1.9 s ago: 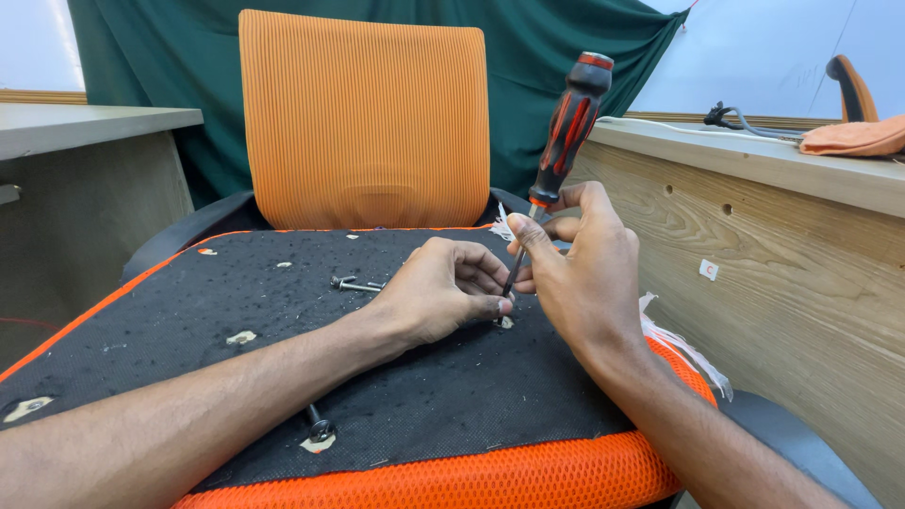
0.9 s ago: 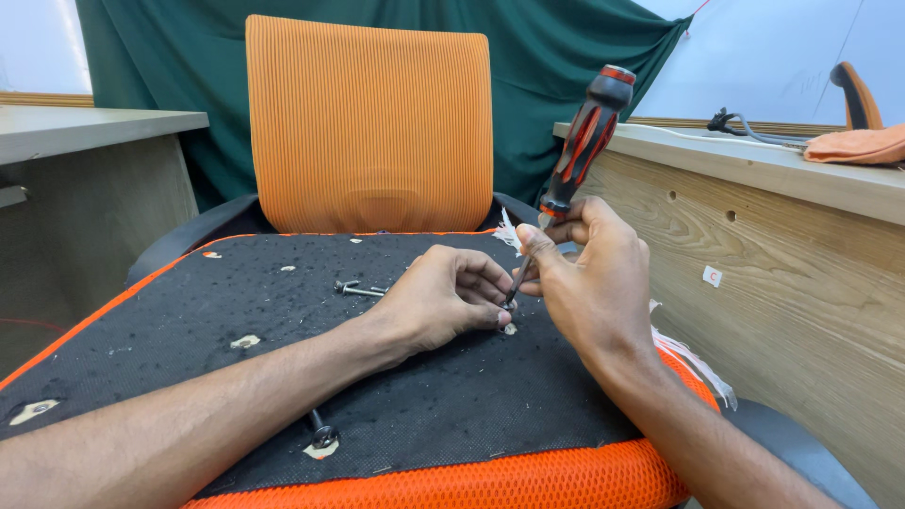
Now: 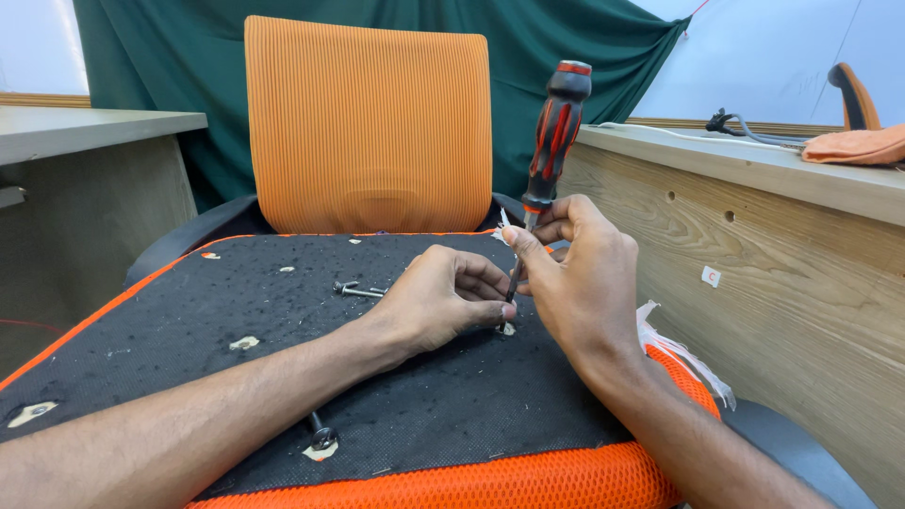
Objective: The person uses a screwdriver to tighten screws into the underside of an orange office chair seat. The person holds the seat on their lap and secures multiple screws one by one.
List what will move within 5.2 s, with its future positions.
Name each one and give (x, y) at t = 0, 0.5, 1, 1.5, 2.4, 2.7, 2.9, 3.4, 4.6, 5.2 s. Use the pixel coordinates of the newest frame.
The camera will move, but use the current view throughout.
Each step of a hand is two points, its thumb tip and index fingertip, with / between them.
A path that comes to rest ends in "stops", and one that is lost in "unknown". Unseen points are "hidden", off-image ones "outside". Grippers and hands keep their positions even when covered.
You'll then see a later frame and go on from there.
left hand: (514, 315)/(512, 299) (512, 299)/(511, 303) (512, 291)/(507, 305) (511, 302)/(508, 306) (505, 314)/(506, 316) (505, 314)/(506, 316) (507, 314)/(506, 317) (508, 316)/(506, 316) (502, 312)/(506, 310) (461, 315)/(502, 302)
right hand: (508, 227)/(531, 222) (510, 239)/(500, 239) (513, 238)/(503, 235) (512, 242)/(503, 236) (507, 249)/(506, 244) (513, 240)/(501, 235) (508, 244)/(502, 241) (515, 242)/(510, 241) (516, 249)/(511, 247) (512, 252)/(511, 247)

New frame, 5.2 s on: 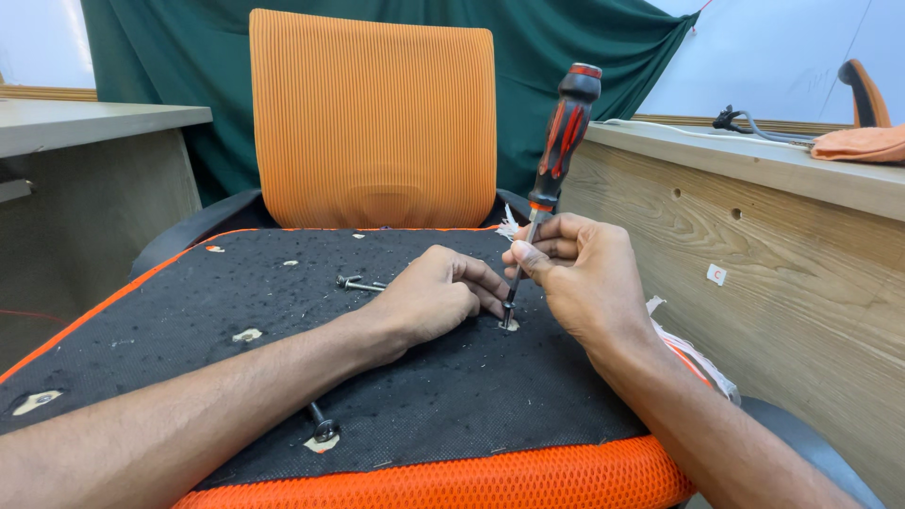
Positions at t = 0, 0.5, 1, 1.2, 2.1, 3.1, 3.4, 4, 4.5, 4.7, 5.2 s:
left hand: (465, 309)/(506, 297) (472, 317)/(508, 294) (476, 315)/(507, 292) (478, 316)/(509, 290) (481, 313)/(513, 293) (471, 316)/(507, 293) (471, 319)/(505, 297) (477, 320)/(505, 297) stops

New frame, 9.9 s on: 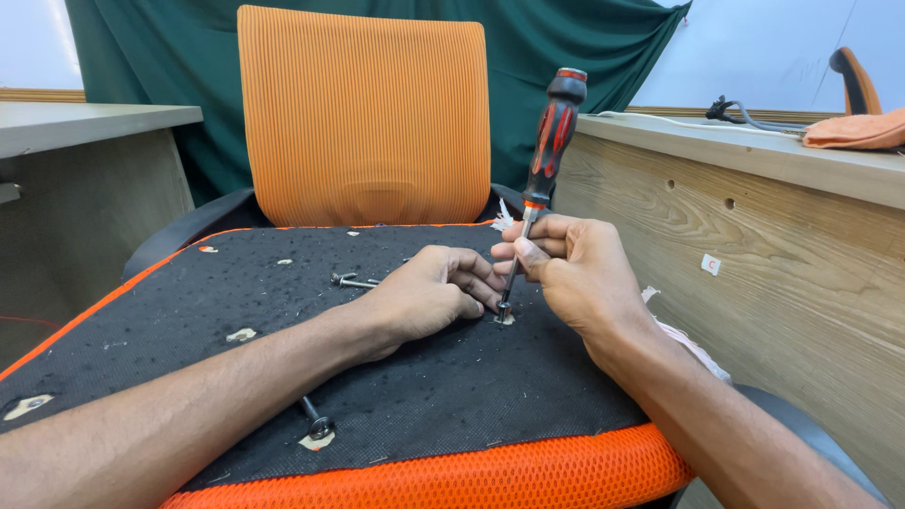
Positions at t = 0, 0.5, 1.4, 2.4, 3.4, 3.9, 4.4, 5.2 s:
left hand: (474, 313)/(502, 295) (474, 312)/(502, 293) (475, 313)/(502, 293) (486, 313)/(501, 293) (493, 303)/(504, 295) stops
right hand: (511, 238)/(499, 232) (517, 242)/(504, 236) (510, 247)/(515, 248) (510, 242)/(508, 242) (514, 245)/(515, 244) (517, 248)/(516, 246) (514, 250)/(521, 251) (520, 242)/(508, 238)

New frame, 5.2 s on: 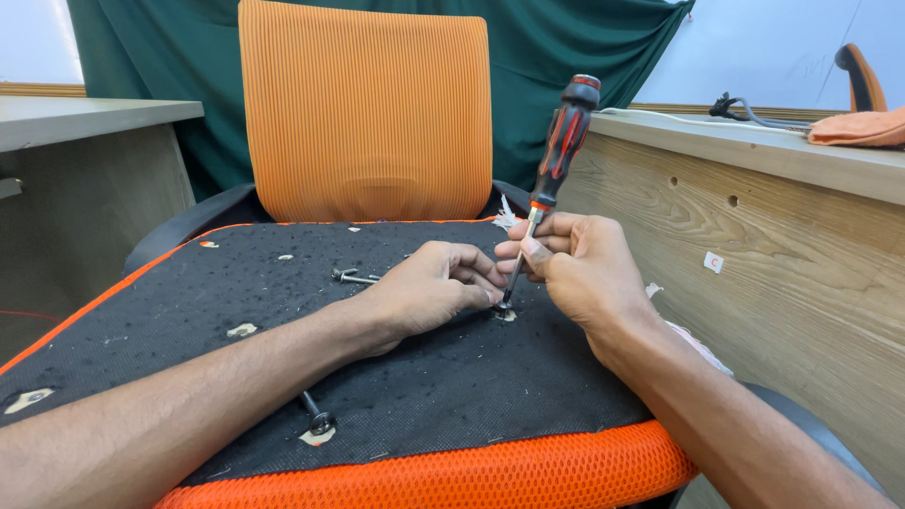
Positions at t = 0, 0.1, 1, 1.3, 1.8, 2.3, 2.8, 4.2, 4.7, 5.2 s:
right hand: (520, 238)/(508, 234) (516, 243)/(513, 239) (516, 236)/(510, 234) (512, 246)/(519, 247) (520, 252)/(527, 251) (513, 253)/(528, 251) (512, 248)/(522, 249) (525, 189)/(522, 193) (521, 185)/(517, 183) (529, 189)/(522, 163)

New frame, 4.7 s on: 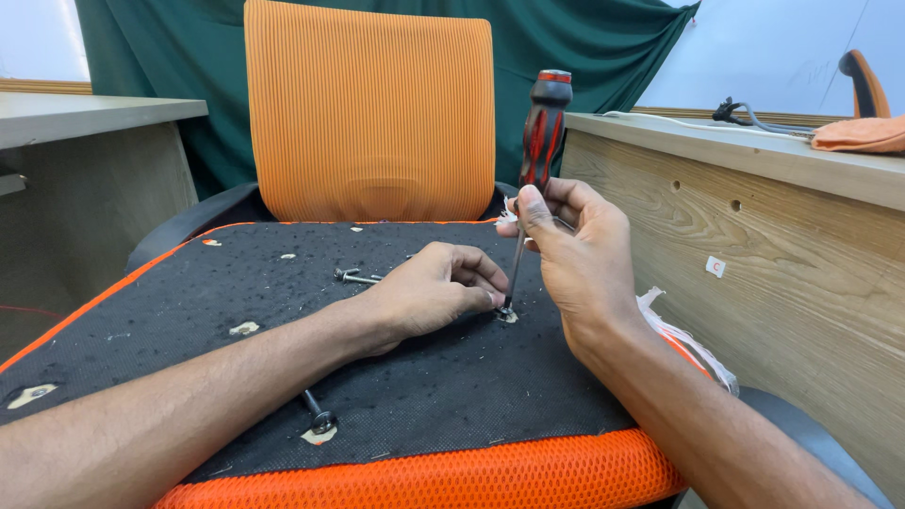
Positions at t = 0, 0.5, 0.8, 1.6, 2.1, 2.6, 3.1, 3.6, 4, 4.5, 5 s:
red and black screwdriver: (532, 189) (537, 191) (547, 194) (553, 195) (559, 199) (544, 193) (548, 196) (552, 196) (544, 194) (552, 198) (544, 195)
left hand: (497, 302)/(503, 297) (495, 303)/(504, 296) (496, 303)/(505, 296) (497, 303)/(504, 298) (497, 304)/(504, 296) (495, 303)/(504, 295) (496, 303)/(505, 296) (490, 302)/(503, 295) (496, 301)/(503, 296) (519, 297)/(510, 296) (526, 301)/(508, 299)
right hand: (524, 189)/(520, 188) (532, 194)/(525, 168) (529, 193)/(538, 185) (530, 195)/(532, 170) (534, 197)/(541, 184) (519, 206)/(527, 199) (525, 203)/(529, 205) (522, 210)/(529, 215) (529, 204)/(527, 203) (539, 194)/(529, 170) (515, 200)/(528, 177)

